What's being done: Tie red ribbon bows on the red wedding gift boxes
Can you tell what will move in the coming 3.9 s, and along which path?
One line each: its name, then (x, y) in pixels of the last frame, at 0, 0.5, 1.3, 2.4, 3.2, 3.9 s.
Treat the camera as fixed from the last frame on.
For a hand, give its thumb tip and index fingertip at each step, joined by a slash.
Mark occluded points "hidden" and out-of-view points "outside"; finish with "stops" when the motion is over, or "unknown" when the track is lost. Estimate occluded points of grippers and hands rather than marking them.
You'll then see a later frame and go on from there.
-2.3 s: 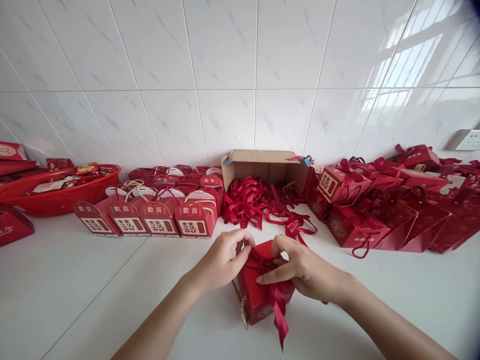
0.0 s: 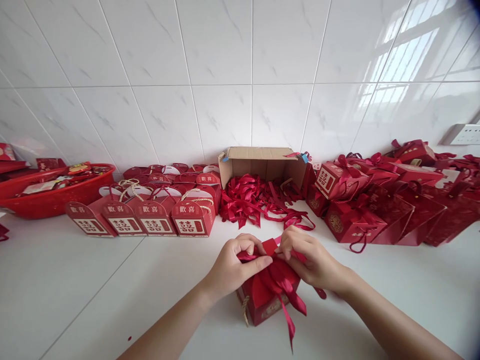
right hand: (287, 252)/(290, 263) (291, 250)/(292, 261) (294, 246)/(298, 260) (283, 257)/(277, 252) (289, 249)/(281, 238) (290, 252)/(285, 250)

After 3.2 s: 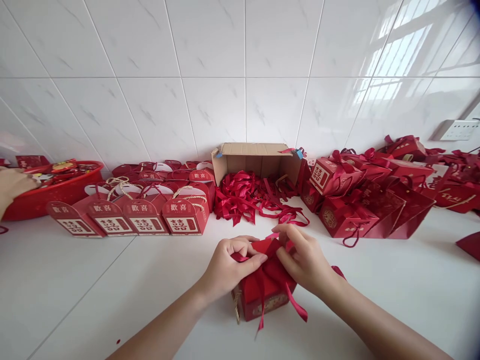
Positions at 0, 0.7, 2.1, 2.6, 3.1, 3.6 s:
red satin ribbon: (269, 257) (269, 259) (255, 261) (263, 260) (265, 263) (265, 264)
left hand: (264, 256)/(234, 259) (265, 258)/(236, 263) (241, 233)/(249, 240) (260, 259)/(261, 262) stops
right hand: (283, 246)/(274, 236) (283, 249)/(278, 247) (282, 264)/(269, 249) (274, 255)/(272, 250) (280, 259)/(275, 254) (279, 260)/(277, 254)

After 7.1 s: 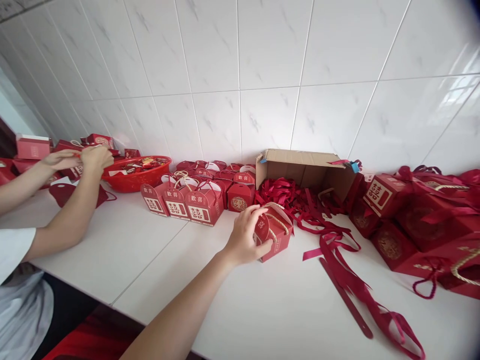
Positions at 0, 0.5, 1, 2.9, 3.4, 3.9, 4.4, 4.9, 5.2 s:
red gift box with gold rope handle: (273, 232) (292, 259) (291, 258) (283, 269) stops
red satin ribbon: hidden hidden hidden hidden (271, 212) (273, 203) (315, 207) (358, 190) (370, 194)
left hand: (269, 240)/(268, 212) (277, 273)/(289, 233) (300, 250)/(291, 231) (285, 208)/(277, 214) (273, 218)/(270, 218) (272, 199)/(262, 205) (319, 174)/(304, 151) (334, 204)/(323, 219) (312, 199)/(293, 225)

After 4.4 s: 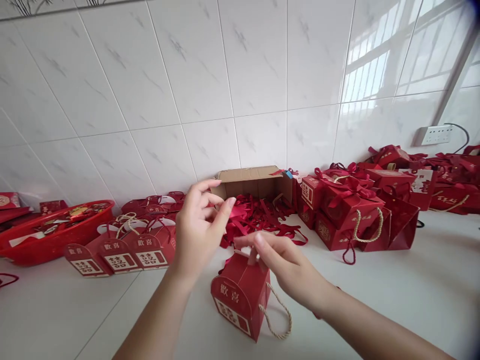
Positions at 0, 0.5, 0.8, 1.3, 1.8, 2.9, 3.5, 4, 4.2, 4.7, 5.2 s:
red gift box with gold rope handle: (241, 294) (241, 294) (241, 294) (249, 291) (247, 262) (238, 252) (243, 261) (246, 265) (244, 264) (248, 260) (248, 260)
red satin ribbon: (234, 230) (264, 207) (278, 206) (320, 272) (297, 260) (257, 235) (265, 262) (270, 267) (269, 267) (250, 242) (253, 242)
left hand: (234, 202)/(221, 185) (249, 223)/(249, 236) (226, 226)/(218, 252) (264, 298)/(248, 282) (236, 257)/(252, 251) (238, 213)/(243, 210) (233, 242)/(236, 239) (236, 245)/(239, 238) (238, 238)/(235, 248) (195, 199)/(185, 190) unknown
right hand: (252, 239)/(237, 259) (287, 176)/(287, 186) (342, 164)/(351, 176) (346, 157)/(348, 177) (265, 239)/(289, 238) (246, 225)/(246, 230) (245, 222)/(251, 237) (243, 237)/(250, 252) (240, 239)/(248, 254) (272, 249)/(279, 243) (286, 251)/(290, 253)

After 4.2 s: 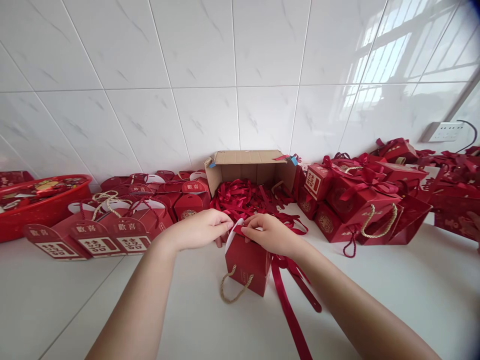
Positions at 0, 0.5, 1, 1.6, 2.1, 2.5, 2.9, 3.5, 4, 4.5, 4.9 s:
red gift box with gold rope handle: (247, 260) (254, 257) (254, 257) (254, 257) (252, 272) (251, 272) (251, 275) (248, 286) (248, 286) (248, 286) (261, 288)
red satin ribbon: (274, 262) (254, 234) (254, 232) (253, 235) (249, 243) (247, 243) (247, 245) (247, 254) (246, 255) (247, 256) (258, 258)
left hand: (239, 228)/(234, 239) (189, 179)/(176, 168) unknown
right hand: (241, 229)/(249, 246) (279, 243)/(286, 236) (292, 244)/(296, 246) (298, 198)/(296, 214) (286, 194)/(270, 183) (285, 200)/(279, 179) (291, 197)/(286, 178) (294, 192)/(304, 177) (306, 180)/(306, 179) (313, 175)/(314, 179) (322, 173)/(324, 175)

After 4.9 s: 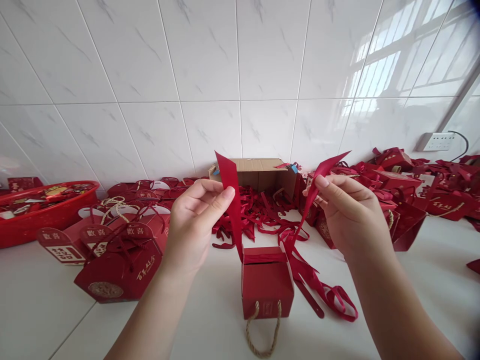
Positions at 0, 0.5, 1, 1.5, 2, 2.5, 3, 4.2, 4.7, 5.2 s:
red gift box with gold rope handle: (267, 283) (270, 288) (272, 296) (272, 296) (272, 296) (273, 290) (276, 295) (281, 314) (282, 315) (280, 308)
red satin ribbon: (264, 256) (267, 259) (263, 216) (262, 222) (271, 235) (270, 271) (273, 273) (298, 274) (281, 269) (273, 271)
left hand: (233, 190)/(228, 193) (233, 191)/(227, 193) (269, 220)/(251, 217) (255, 212)/(250, 207) (220, 228)/(222, 218) (196, 283)/(205, 279) (263, 282)/(250, 271) (287, 276)/(271, 266) (265, 261)/(256, 256) (254, 272)/(243, 287)
right hand: (319, 180)/(321, 183) (322, 179)/(323, 184) (274, 232)/(260, 216) (283, 220)/(264, 226) (324, 232)/(341, 251) (358, 277)/(363, 279) (289, 264)/(297, 276) (317, 258)/(319, 272) (278, 275)/(280, 284) (275, 273)/(277, 285)

